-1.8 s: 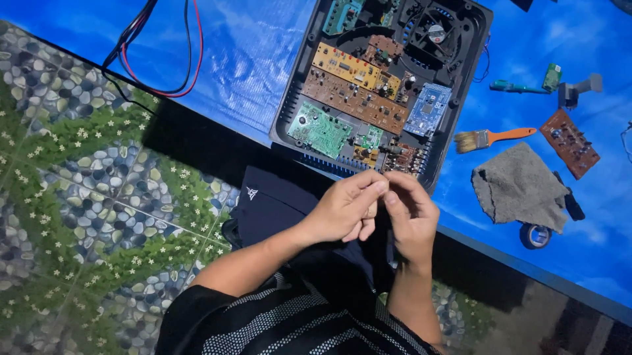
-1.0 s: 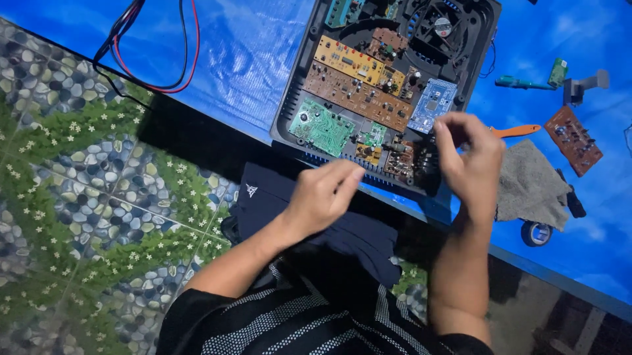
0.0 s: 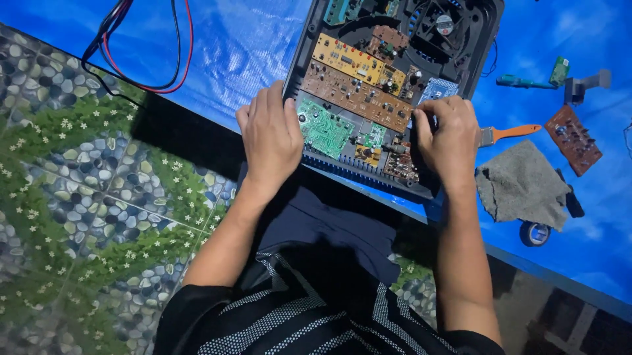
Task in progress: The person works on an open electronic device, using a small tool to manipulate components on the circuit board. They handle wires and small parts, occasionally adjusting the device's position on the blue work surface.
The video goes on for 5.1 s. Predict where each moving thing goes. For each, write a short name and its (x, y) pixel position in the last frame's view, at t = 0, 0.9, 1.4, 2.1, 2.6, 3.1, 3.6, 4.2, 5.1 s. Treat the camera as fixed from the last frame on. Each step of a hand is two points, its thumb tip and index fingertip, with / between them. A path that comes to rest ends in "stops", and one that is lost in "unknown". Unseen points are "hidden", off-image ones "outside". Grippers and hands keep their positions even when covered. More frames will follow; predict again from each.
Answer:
short thin white wire: hidden hidden hidden hidden hidden (425, 125) (411, 130) (410, 125) (416, 83)
left hand: (291, 98)/(285, 82) (343, 120)/(333, 96) (345, 125)/(337, 106) stops
right hand: (419, 112)/(420, 112) (418, 114)/(421, 111) (420, 111)/(424, 111) (417, 111)/(422, 110) (416, 113)/(419, 109) (433, 140)/(433, 121) (419, 139)/(416, 130) (421, 135)/(421, 126) (428, 86)/(424, 80)

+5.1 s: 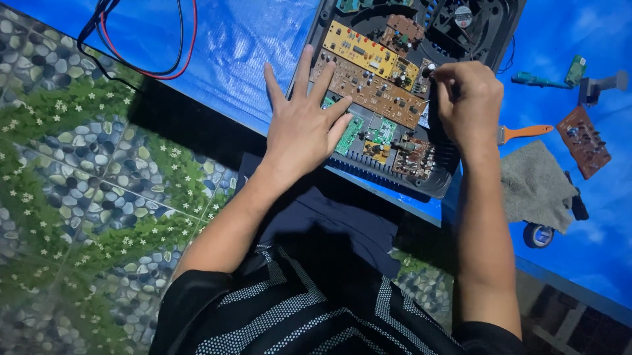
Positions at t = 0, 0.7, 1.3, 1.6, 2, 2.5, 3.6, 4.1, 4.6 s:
right hand: (443, 81)/(440, 74) (440, 88)/(441, 78) (440, 87)/(441, 78) (439, 82)/(441, 78) (436, 82)/(440, 79) (441, 88)/(447, 76) (432, 80)/(435, 81) (433, 85)/(435, 83) (435, 86)/(433, 86)

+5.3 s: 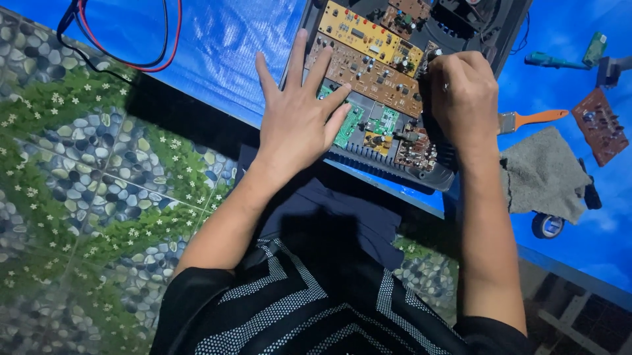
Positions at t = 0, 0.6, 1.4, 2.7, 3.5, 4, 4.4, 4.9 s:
left hand: (351, 105)/(346, 87) (350, 106)/(346, 87) (428, 70)/(422, 41) (412, 65)/(412, 49) (402, 70)/(408, 59) (395, 70)/(410, 57) (397, 67)/(405, 59) (395, 69)/(409, 57)
right hand: (437, 72)/(434, 70) (436, 77)/(432, 69) (438, 79)/(440, 59) stops

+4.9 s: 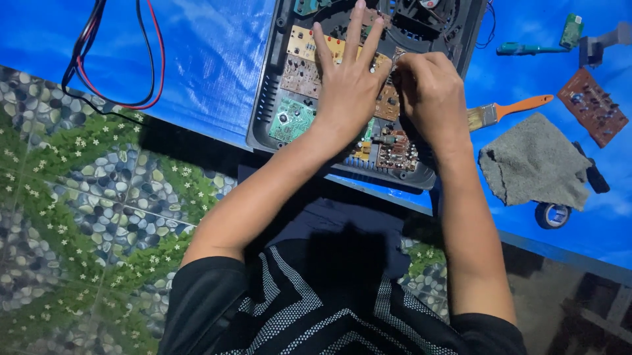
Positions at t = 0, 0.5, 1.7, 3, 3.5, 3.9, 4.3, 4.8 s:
short thin white wire: hidden hidden (430, 78) (401, 72) (405, 75) (375, 179) (385, 189) (375, 198)
left hand: (367, 77)/(379, 63) (371, 77)/(376, 70) (238, 108)/(223, 76) (341, 133)/(340, 106) (327, 131)/(327, 104) (393, 181)/(373, 118) (389, 204)/(382, 183) (370, 199)/(374, 192)
right hand: (403, 80)/(401, 63) (406, 89)/(402, 66) (440, 84)/(438, 72) (410, 85)/(410, 72) (418, 80)/(419, 65) (380, 170)/(387, 147) (397, 187)/(412, 187) (379, 206)/(392, 192)

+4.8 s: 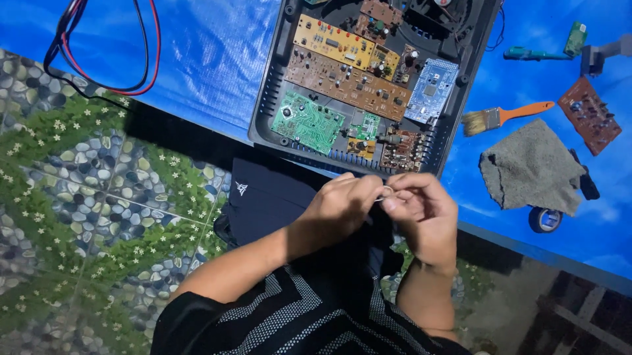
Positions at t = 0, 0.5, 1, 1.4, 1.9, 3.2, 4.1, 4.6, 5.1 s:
short thin white wire: (383, 193) (379, 193) (380, 193) (386, 192) (446, 84) (416, 46) hidden hidden (408, 23)
left hand: (380, 195)/(384, 187) (379, 182)/(378, 196) (372, 177)/(376, 202) (376, 177)/(379, 198) (367, 165)/(367, 161) (432, 99)/(399, 67) (438, 105)/(403, 67) stops
right hand: (386, 201)/(400, 188) (376, 201)/(382, 195) (385, 196)/(379, 194) (396, 199)/(393, 193) (451, 84)/(447, 85) (430, 45)/(431, 40) (423, 39)/(422, 37) (418, 47)/(414, 43) (419, 44)/(417, 37)

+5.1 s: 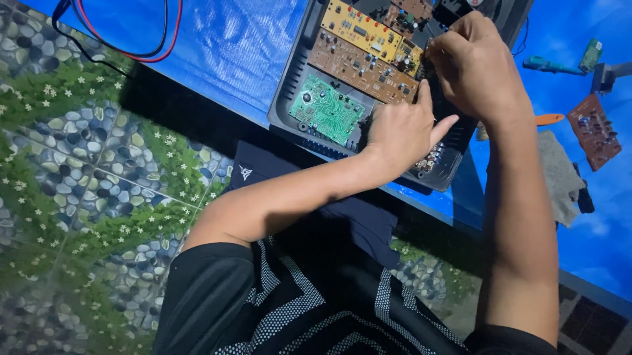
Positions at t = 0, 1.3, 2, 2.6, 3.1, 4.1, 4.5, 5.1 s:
short thin white wire: (430, 33) (431, 32) (430, 33) (430, 36) (446, 55) (457, 113) (449, 125) (458, 129)
left hand: (453, 115)/(415, 77) (453, 116)/(416, 75) (452, 115)/(417, 75) (452, 114)/(415, 75) (431, 102)/(416, 63) (418, 109)/(429, 100) (446, 145)/(446, 122) (428, 141)/(435, 131)
right hand: (438, 55)/(438, 48) (437, 60)/(438, 53) (436, 59)/(434, 55) (442, 62)/(440, 50) (460, 63)/(457, 56) (472, 114)/(469, 110) (451, 126)/(453, 122) (471, 134)/(477, 129)

